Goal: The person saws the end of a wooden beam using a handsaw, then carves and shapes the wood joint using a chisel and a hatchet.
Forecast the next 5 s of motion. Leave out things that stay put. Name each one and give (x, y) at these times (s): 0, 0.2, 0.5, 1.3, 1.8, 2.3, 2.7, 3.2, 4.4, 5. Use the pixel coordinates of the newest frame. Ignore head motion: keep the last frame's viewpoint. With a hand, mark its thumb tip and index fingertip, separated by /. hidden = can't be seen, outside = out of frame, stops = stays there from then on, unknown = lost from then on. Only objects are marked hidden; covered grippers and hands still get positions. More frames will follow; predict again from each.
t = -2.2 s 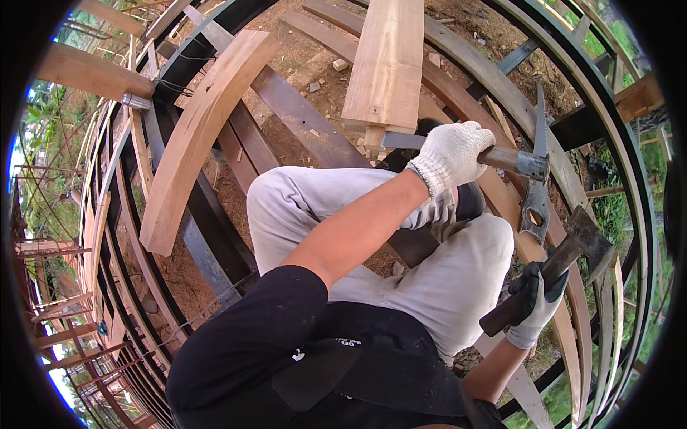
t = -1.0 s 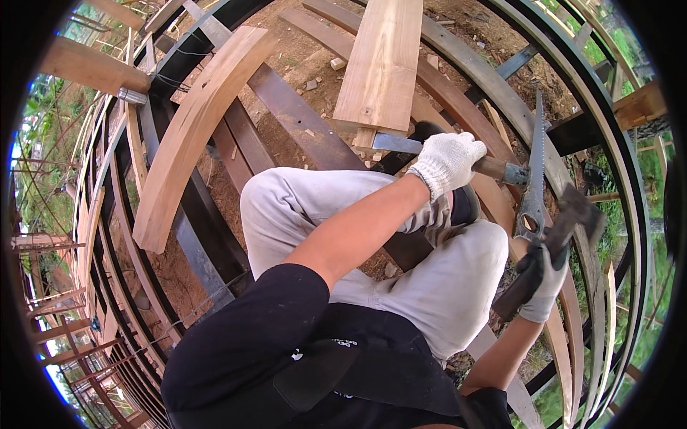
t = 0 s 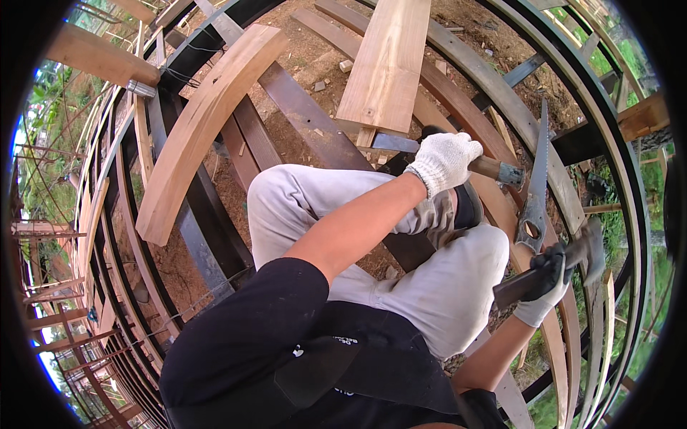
wood-handled chisel: (451, 158) (436, 151) (445, 171) (458, 147) (456, 147) (449, 152) (446, 150) (444, 142) (424, 145) (455, 181)
hatchet: (554, 266) (504, 243) (519, 256) (577, 269) (567, 252) (569, 256) (557, 252) (562, 252) (506, 237) (527, 282)
left hand: (464, 166)/(470, 157) (456, 156)/(461, 148) (462, 180)/(467, 171) (476, 154)/(479, 142) (475, 153)/(478, 143) (469, 158)/(474, 151) (467, 155)/(473, 147) (464, 148)/(468, 138) (449, 154)/(454, 145) (476, 199)/(488, 187)
right hand: (555, 250)/(554, 246) (499, 244)/(502, 234) (504, 255)/(513, 241) (574, 261)/(588, 243) (556, 243)/(566, 231) (558, 240)/(564, 235) (548, 244)/(559, 237) (554, 236)/(562, 227) (492, 241)/(504, 231) (521, 270)/(528, 265)

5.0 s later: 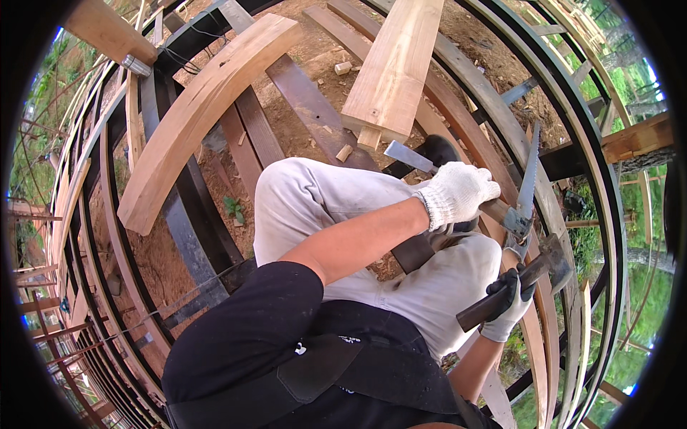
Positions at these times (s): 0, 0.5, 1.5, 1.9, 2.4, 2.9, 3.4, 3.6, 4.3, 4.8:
wood-handled chisel: (459, 188) (454, 176) (454, 165) (450, 166) (449, 165) (442, 164) (444, 160) (440, 160) (449, 169) (445, 158)
hatchet: (520, 282) (505, 272) (528, 271) (527, 263) (522, 261) (507, 251) (520, 257) (519, 255) (525, 265) (544, 268)
left hand: (477, 205)/(489, 195) (473, 189)/(480, 177) (473, 176)/(479, 166) (470, 177)/(475, 169) (468, 175)/(474, 167) (466, 174)/(470, 167) (464, 170)/(471, 163) (463, 170)/(469, 162) (471, 187)/(477, 178) (469, 171)/(475, 160)
right hand: (515, 271)/(520, 267) (494, 265)/(503, 258) (524, 260)/(529, 255) (517, 255)/(524, 249) (507, 249)/(516, 244) (496, 253)/(504, 243) (506, 246)/(516, 239) (506, 254)/(517, 245) (514, 255)/(521, 247) (536, 252)/(544, 246)

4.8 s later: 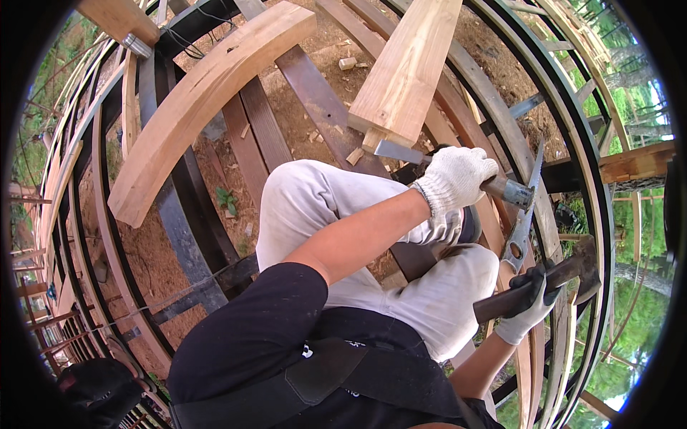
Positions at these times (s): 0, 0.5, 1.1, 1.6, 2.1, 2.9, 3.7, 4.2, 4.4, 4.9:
wood-handled chisel: (457, 172) (450, 173) (447, 170) (429, 162) (453, 178) (452, 173) (452, 163) (455, 162) (449, 162) (445, 162)
hatchet: (542, 284) (520, 269) (531, 274) (499, 265) (512, 288) (518, 266) (544, 264) (525, 253) (531, 264) (508, 248)
left hand: (480, 187)/(486, 176) (473, 186)/(480, 177) (470, 185)/(477, 176) (457, 181)/(465, 173) (476, 196)/(484, 190) (476, 187)/(482, 180) (479, 177)/(484, 170) (482, 176)/(485, 169) (478, 175)/(482, 169) (472, 174)/(476, 169)
right hand: (536, 269)/(543, 263) (512, 265)/(523, 257) (518, 260)/(528, 255) (486, 271)/(498, 258) (502, 284)/(512, 274) (505, 266)/(514, 256) (533, 256)/(543, 246) (510, 257)/(525, 243) (515, 255)/(524, 245) (503, 249)/(510, 242)

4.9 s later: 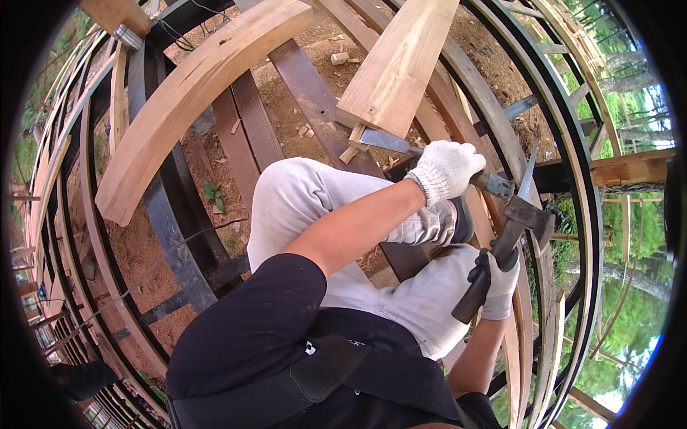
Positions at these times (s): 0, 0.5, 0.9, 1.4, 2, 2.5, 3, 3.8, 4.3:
wood-handled chisel: (440, 162) (440, 159) (438, 154) (438, 155) (441, 196) (431, 185) (439, 182) (424, 188) (463, 240)
hatchet: (501, 250) (514, 260) (503, 248) (511, 256) (514, 289) (481, 285) (494, 279) (478, 272) (469, 280)
left hand: (468, 176)/(471, 171) (467, 174)/(474, 167) (468, 168)/(472, 162) (463, 170)/(469, 163) (464, 225)/(473, 219) (452, 203)/(462, 200) (461, 201)/(468, 197) (441, 211)/(453, 207) (454, 276)/(465, 278)
right hand: (496, 250)/(503, 243) (499, 249)/(507, 245) (496, 251)/(505, 246) (494, 249)/(503, 242) (507, 279)/(516, 271) (469, 284)/(477, 276) (478, 274)/(488, 263) (466, 272)/(476, 264) (462, 280)/(464, 262)

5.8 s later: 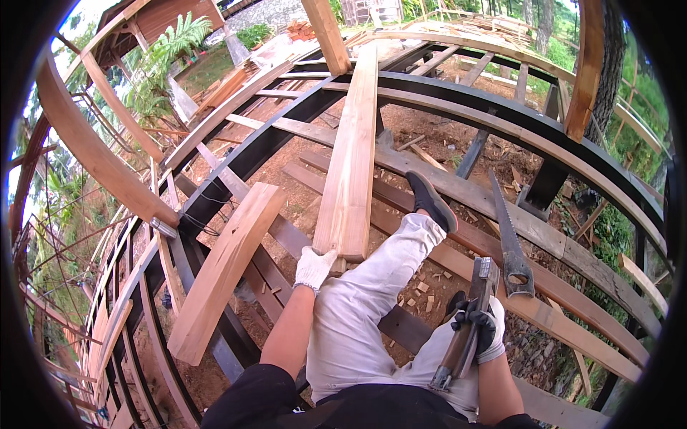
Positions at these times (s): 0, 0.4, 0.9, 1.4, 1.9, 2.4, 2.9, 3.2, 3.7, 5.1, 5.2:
wood-handled chisel: (462, 335) (465, 327) (468, 326) (468, 331) (475, 335) (477, 331) (547, 323) (547, 302) (552, 299) (551, 301) (549, 296)
hatchet: (477, 311) (480, 306) (484, 303) (485, 309) (493, 313) (500, 310) (562, 303) (557, 278) (560, 277) (559, 293) (555, 289)
long wooden beam with tenon: (354, 150) (355, 151) (356, 151) (353, 149) (368, 154) (359, 153) (358, 151) (355, 155) (354, 152) (344, 177) (344, 177)
left hand: (335, 254)/(315, 254) (340, 262)/(332, 268) (349, 273)/(339, 275) (332, 260)/(335, 264) (328, 260)/(331, 263) (326, 261)/(324, 265) (317, 258)/(320, 263) (324, 261)/(322, 264) (329, 260)/(326, 264) (298, 305)/(310, 301) (293, 308)/(306, 305)
right hand: (476, 313)/(475, 305) (477, 313)/(477, 304) (479, 313)/(474, 300) (479, 311)/(478, 304) (483, 312)/(480, 304) (492, 308)/(490, 300) (550, 295)/(557, 293) (550, 279)/(557, 274) (551, 274)/(566, 270) (559, 299)/(573, 289) (548, 299)/(561, 286)

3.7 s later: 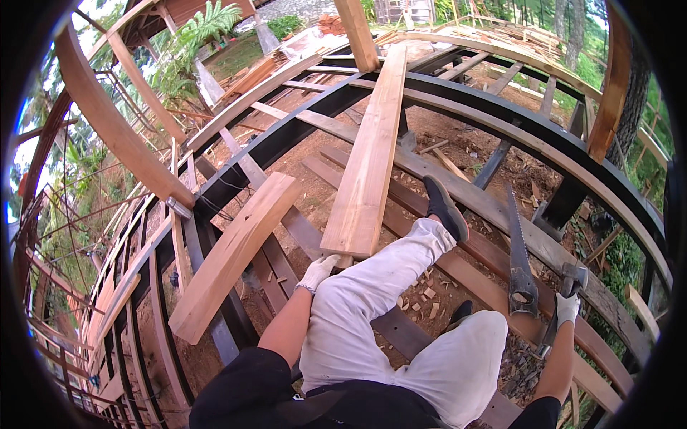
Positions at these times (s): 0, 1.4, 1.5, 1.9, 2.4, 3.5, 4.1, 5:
wood-handled chisel: (554, 322) (552, 325) (550, 319) (540, 323) (553, 300) (558, 329) (404, 318) (354, 313)
hatchet: (565, 300) (561, 317) (557, 312) (548, 308) (561, 296) (568, 313) (430, 291) (456, 323)
long wooden beam with tenon: (372, 150) (360, 175) stops
left hand: (337, 256)/(334, 259) (300, 296)/(313, 295) (295, 299)/(308, 297) (281, 298)/(290, 296) (304, 272)/(302, 264) (363, 298)/(361, 286) (421, 359)/(436, 348) (395, 328)/(402, 314)
right hand: (557, 295)/(572, 293) (561, 323)/(576, 314) (550, 321)/(564, 310) (456, 314)/(461, 294) (548, 315)/(555, 306) (560, 320)/(565, 312) (440, 298)/(439, 287) (466, 329)/(467, 319)

